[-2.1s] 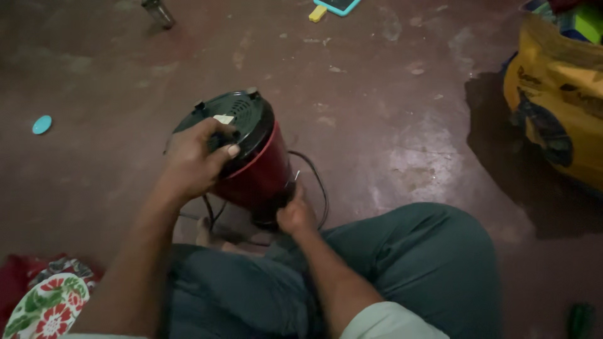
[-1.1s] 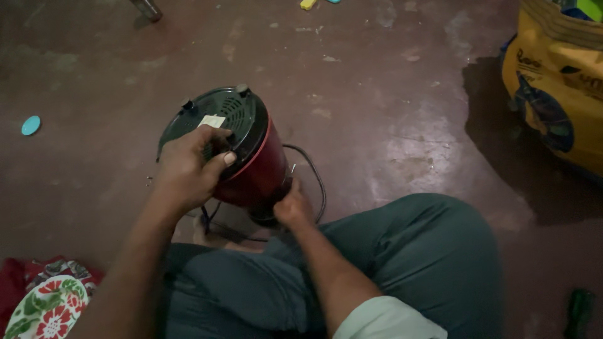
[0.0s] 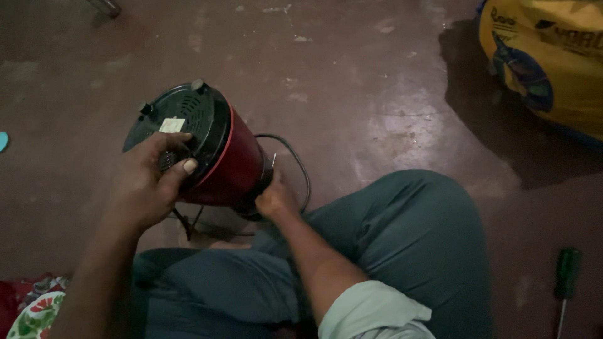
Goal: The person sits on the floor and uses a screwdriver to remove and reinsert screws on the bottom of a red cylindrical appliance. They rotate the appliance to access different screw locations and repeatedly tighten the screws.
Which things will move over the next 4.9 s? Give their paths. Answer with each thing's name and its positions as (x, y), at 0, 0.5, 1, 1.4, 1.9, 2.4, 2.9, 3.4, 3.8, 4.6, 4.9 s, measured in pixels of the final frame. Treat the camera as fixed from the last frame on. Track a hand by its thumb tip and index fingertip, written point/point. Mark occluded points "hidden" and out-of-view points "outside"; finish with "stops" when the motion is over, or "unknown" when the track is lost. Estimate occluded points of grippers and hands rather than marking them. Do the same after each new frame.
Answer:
red cylindrical appliance with black base: (207, 149) (202, 156) (175, 165) (178, 161) (191, 155) (181, 163) (184, 164) (192, 153) (154, 167) (146, 173) (145, 168)
left hand: (191, 162)/(189, 138) (194, 169)/(185, 143) (97, 127)/(100, 124) (128, 139)/(138, 128) (126, 157)/(129, 157) (121, 158)/(126, 152) (126, 166)/(130, 159) (128, 145)/(136, 139) (117, 140)/(130, 142) (70, 145)/(113, 139) (82, 137)/(120, 133)
right hand: (265, 198)/(278, 171) (265, 202)/(278, 181) (218, 185)/(230, 126) (190, 180)/(208, 120) (230, 114)/(228, 104) (208, 117)/(202, 101) (211, 123)/(212, 104) (171, 208)/(129, 123) (164, 204)/(144, 177) (159, 174)/(145, 158) (148, 163)/(135, 148)

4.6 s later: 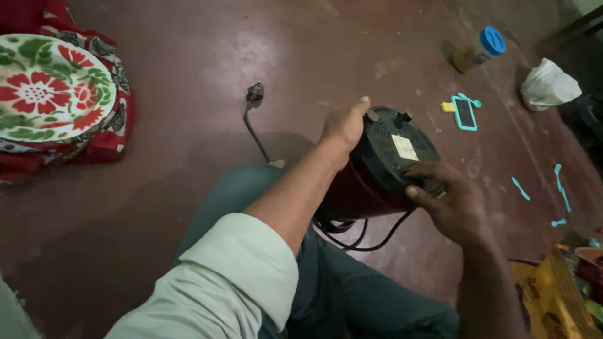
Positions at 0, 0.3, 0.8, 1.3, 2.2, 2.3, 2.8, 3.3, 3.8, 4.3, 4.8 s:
red cylindrical appliance with black base: (379, 168) (380, 163) (382, 163) (379, 163) (382, 158) stops
left hand: (366, 97)/(362, 111) (372, 102)/(369, 115) (376, 103)/(376, 116) (386, 107)/(380, 115) (376, 172)/(346, 128) (376, 167)/(346, 123) (379, 165)/(350, 123) (380, 167)/(351, 124) (386, 163)/(355, 119) (386, 163)/(356, 122) (387, 162)/(356, 116)
right hand: (409, 193)/(411, 175) (415, 184)/(417, 167) (419, 183)/(419, 166) (421, 182)/(420, 167) (417, 181)/(417, 165) (418, 181)/(417, 166) (420, 182)/(421, 167) (418, 182)/(419, 170) (420, 179)/(419, 165) stops

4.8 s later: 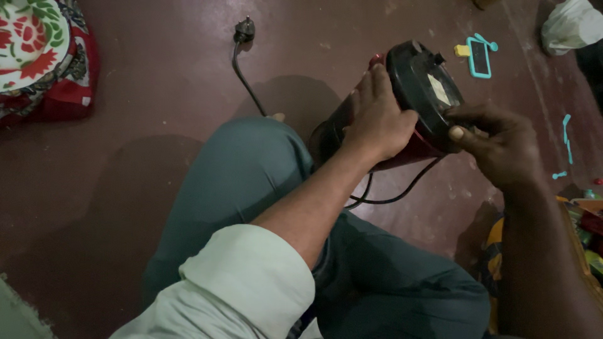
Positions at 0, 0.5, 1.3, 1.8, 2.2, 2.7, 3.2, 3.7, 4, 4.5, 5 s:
red cylindrical appliance with black base: (407, 107) (409, 106) (408, 105) (406, 105) (405, 104) (404, 105) (407, 109) (405, 114) (407, 117) (410, 126) (410, 129)
left hand: (412, 114)/(376, 59) (408, 116)/(375, 63) (415, 110)/(376, 56) (414, 115)/(375, 63) (414, 116)/(375, 61) (413, 114)/(374, 61) (404, 118)/(370, 63) (360, 83)/(368, 81) (393, 95)/(356, 67) (388, 106)/(367, 75) (398, 117)/(355, 73)
right hand: (451, 131)/(450, 119) (451, 132)/(451, 119) (452, 129)/(451, 116) (452, 128)/(450, 114) (453, 130)/(451, 117) (452, 130)/(451, 116) (445, 138)/(446, 122) (418, 150)/(425, 130) (411, 156)/(418, 137) (426, 171)/(432, 147) (435, 175)/(443, 161)

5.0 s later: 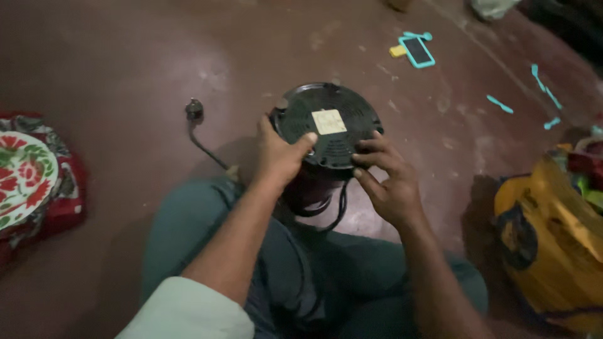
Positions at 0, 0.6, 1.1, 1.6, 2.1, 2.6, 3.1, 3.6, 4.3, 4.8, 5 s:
red cylindrical appliance with black base: (322, 141) hidden hidden (334, 164) (336, 149) (350, 153) (335, 148) (335, 156) (354, 164) (355, 162) (363, 173)
green-handled screwdriver: hidden hidden outside outside hidden hidden hidden outside (594, 223) (511, 169) (498, 184)
right hand: (356, 173)/(356, 159) (536, 266)/(534, 258) outside/(421, 331) (395, 286)/(414, 265) (394, 253)/(406, 224) (456, 229)/(458, 226) (468, 228)/(475, 216) outside (600, 229)/outside (536, 175)/(558, 134) (533, 200)/(562, 158)

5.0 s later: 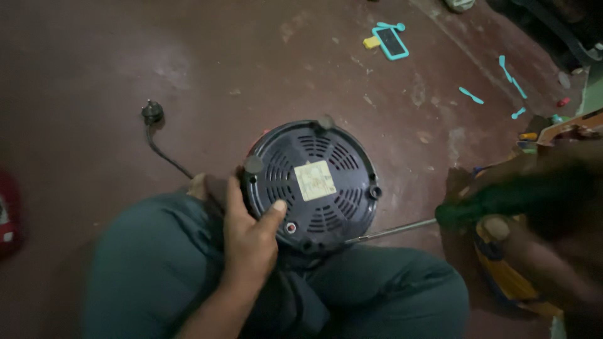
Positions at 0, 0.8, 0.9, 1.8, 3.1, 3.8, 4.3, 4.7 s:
red cylindrical appliance with black base: (311, 186) (321, 205) (322, 205) (328, 201) (321, 200) (321, 203) stops
green-handled screwdriver: (456, 216) (420, 290) (415, 292) (390, 306) (372, 296) (380, 317) (388, 303) (390, 308)
left hand: (281, 202)/(248, 164) (290, 224)/(255, 175) (291, 225)/(254, 175) (297, 224)/(261, 172) (290, 221)/(254, 172) (291, 224)/(258, 174) (286, 223)/(257, 175) (285, 222)/(250, 177)
right hand: (498, 219)/(530, 170) (497, 299)/(451, 281) (485, 311)/(439, 289) (437, 335)/(429, 300) (423, 309)/(428, 278) outside/(427, 308) outside/(437, 303) outside/(437, 295)

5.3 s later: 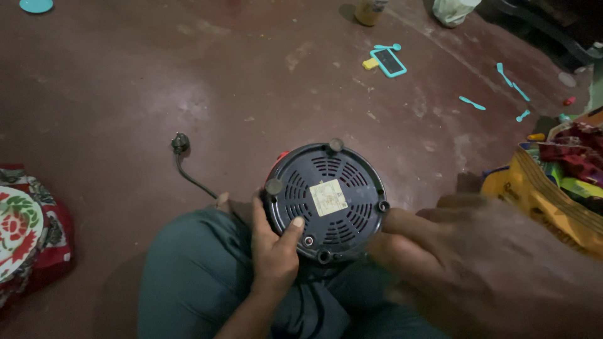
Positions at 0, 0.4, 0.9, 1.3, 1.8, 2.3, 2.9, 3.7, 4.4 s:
red cylindrical appliance with black base: (324, 203) (324, 204) (328, 210) (344, 216) (355, 208) (347, 198) (346, 200) (341, 194) (344, 188)
green-handled screwdriver: (366, 256) (359, 257) (515, 237) (438, 314) (411, 268) (429, 261) (416, 260) (434, 235) (448, 216)
left hand: (299, 221)/(272, 188) (298, 220)/(270, 190) (304, 224)/(271, 199) (299, 208)/(284, 196) (316, 187)/(293, 173) (309, 188)/(287, 173) (309, 191)/(288, 176) (270, 148)/(295, 157) (273, 152)/(294, 159)
right hand: (393, 299)/(398, 260) (391, 309)/(394, 257) (553, 231)/(567, 218) (426, 276)/(423, 252) (388, 259)/(403, 218) (406, 232)/(406, 224) (398, 224)/(397, 221) (364, 246)/(379, 200) (447, 174)/(450, 167)

